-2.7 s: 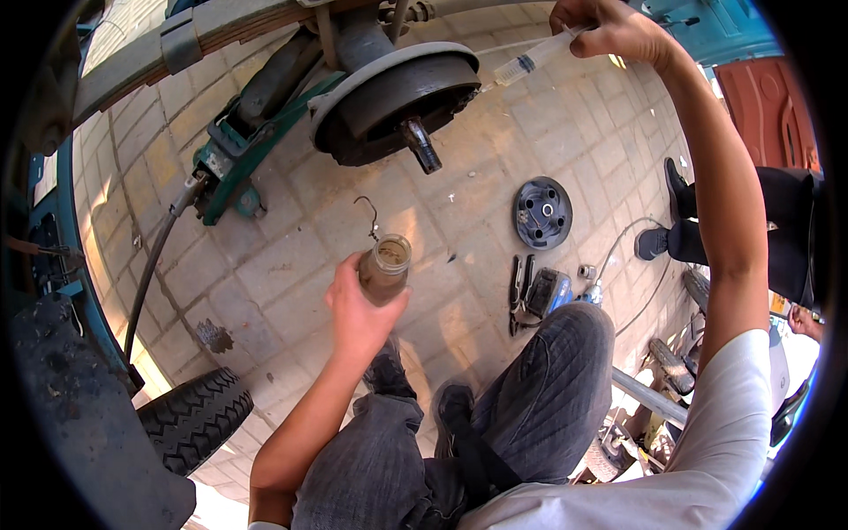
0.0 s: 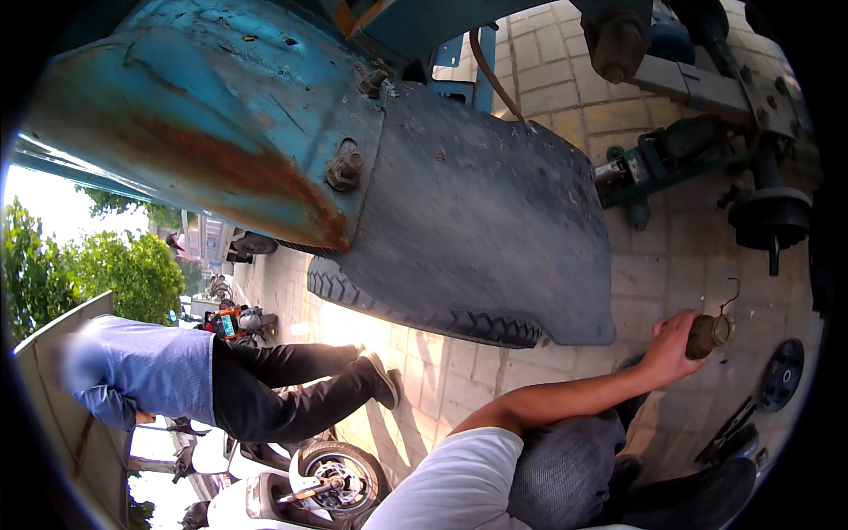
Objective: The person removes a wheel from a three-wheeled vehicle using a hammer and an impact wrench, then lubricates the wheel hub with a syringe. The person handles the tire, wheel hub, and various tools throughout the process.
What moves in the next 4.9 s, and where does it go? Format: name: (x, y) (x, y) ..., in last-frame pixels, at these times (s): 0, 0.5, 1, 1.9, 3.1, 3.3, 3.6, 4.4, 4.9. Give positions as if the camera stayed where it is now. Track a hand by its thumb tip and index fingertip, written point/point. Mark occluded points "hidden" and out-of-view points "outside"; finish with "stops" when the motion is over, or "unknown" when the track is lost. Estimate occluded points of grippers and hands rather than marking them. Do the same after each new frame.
plastic bottle of brownish oil with wire hook: (706, 335) (709, 336) (702, 339) (694, 335) (680, 330) (667, 327) (611, 344) (656, 409) (696, 286)
clear plastic syringe: hidden hidden hidden (775, 368) (778, 314) (747, 281) (740, 282) (779, 344) (786, 286)
left hand: (697, 359)/(698, 314) (699, 361)/(699, 313) (701, 365)/(702, 316) (697, 359)/(694, 312) (689, 352)/(676, 307) (664, 353)/(653, 306) (606, 373)/(611, 329) (638, 434)/(659, 388) (698, 320)/(684, 271)

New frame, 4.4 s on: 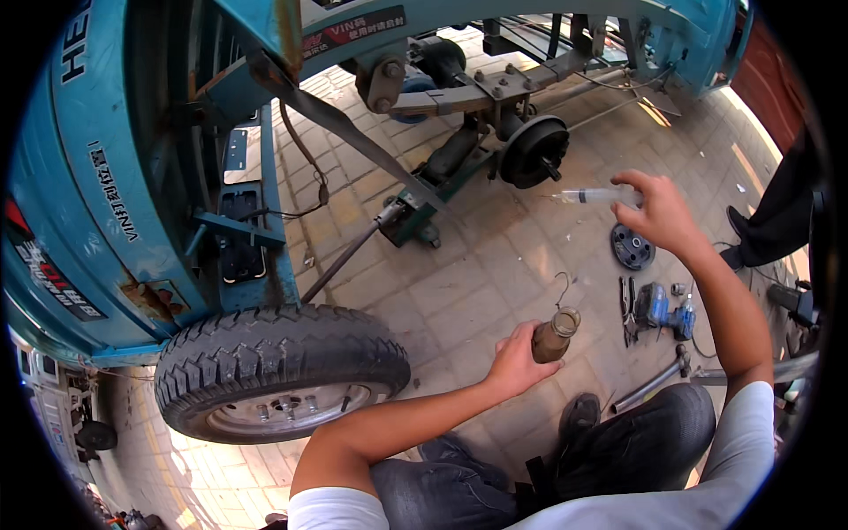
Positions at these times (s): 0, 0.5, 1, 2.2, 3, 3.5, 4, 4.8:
plastic bottle of brownish oil with wire hook: (554, 337) (510, 242) (491, 214) (474, 206) (489, 229) (483, 260) (481, 274) (493, 273)
clear plastic syringe: (600, 196) (576, 168) (538, 143) (511, 147) (519, 136) (577, 203) (578, 198) (566, 200)
left hand: (559, 363)/(541, 324) (528, 260)/(493, 241) (505, 234)/(468, 216) (493, 216)/(454, 205) (508, 234)/(472, 226) (505, 265)/(473, 254) (501, 284)/(471, 267) (507, 282)/(485, 263)
right hand: (621, 207)/(619, 183) (594, 178)/(596, 158) (555, 149)/(563, 132) (520, 140)/(514, 129) (530, 134)/(520, 119) (581, 216)/(594, 199) (585, 208)/(591, 205) (574, 207)/(572, 211)

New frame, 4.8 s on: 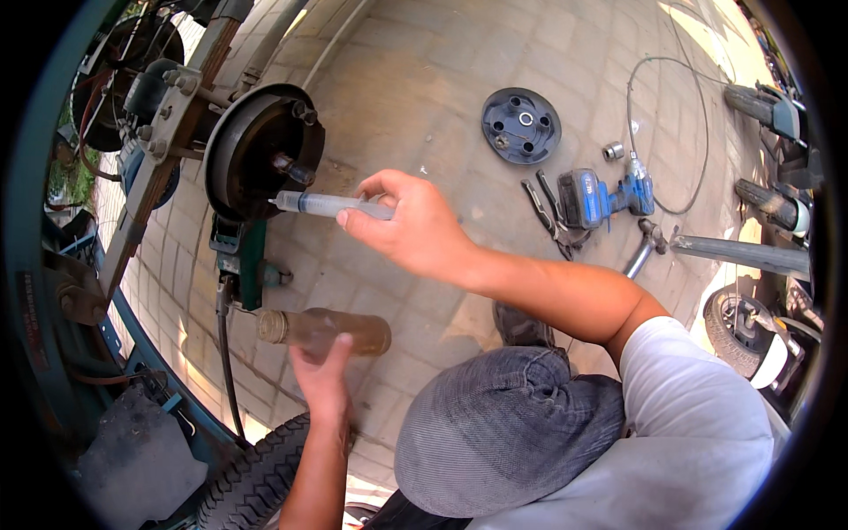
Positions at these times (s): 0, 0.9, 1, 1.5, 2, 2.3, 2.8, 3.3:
plastic bottle of brownish oil with wire hook: (326, 331) (330, 334) (330, 333) (331, 332) (331, 334) (331, 334) (329, 335) (330, 367)
left hand: (343, 336)/(315, 318) (347, 339)/(318, 320) (349, 339)/(318, 320) (349, 338)/(319, 318) (350, 340)/(318, 320) (353, 341)/(319, 319) (353, 342)/(320, 320) (358, 381)/(325, 356)
right hand: (343, 219)/(362, 199) (348, 222)/(360, 206) (351, 223)/(362, 207) (339, 219)/(355, 203) (361, 226)/(374, 209) (345, 226)/(364, 207) (354, 233)/(371, 214) (361, 232)/(371, 204)

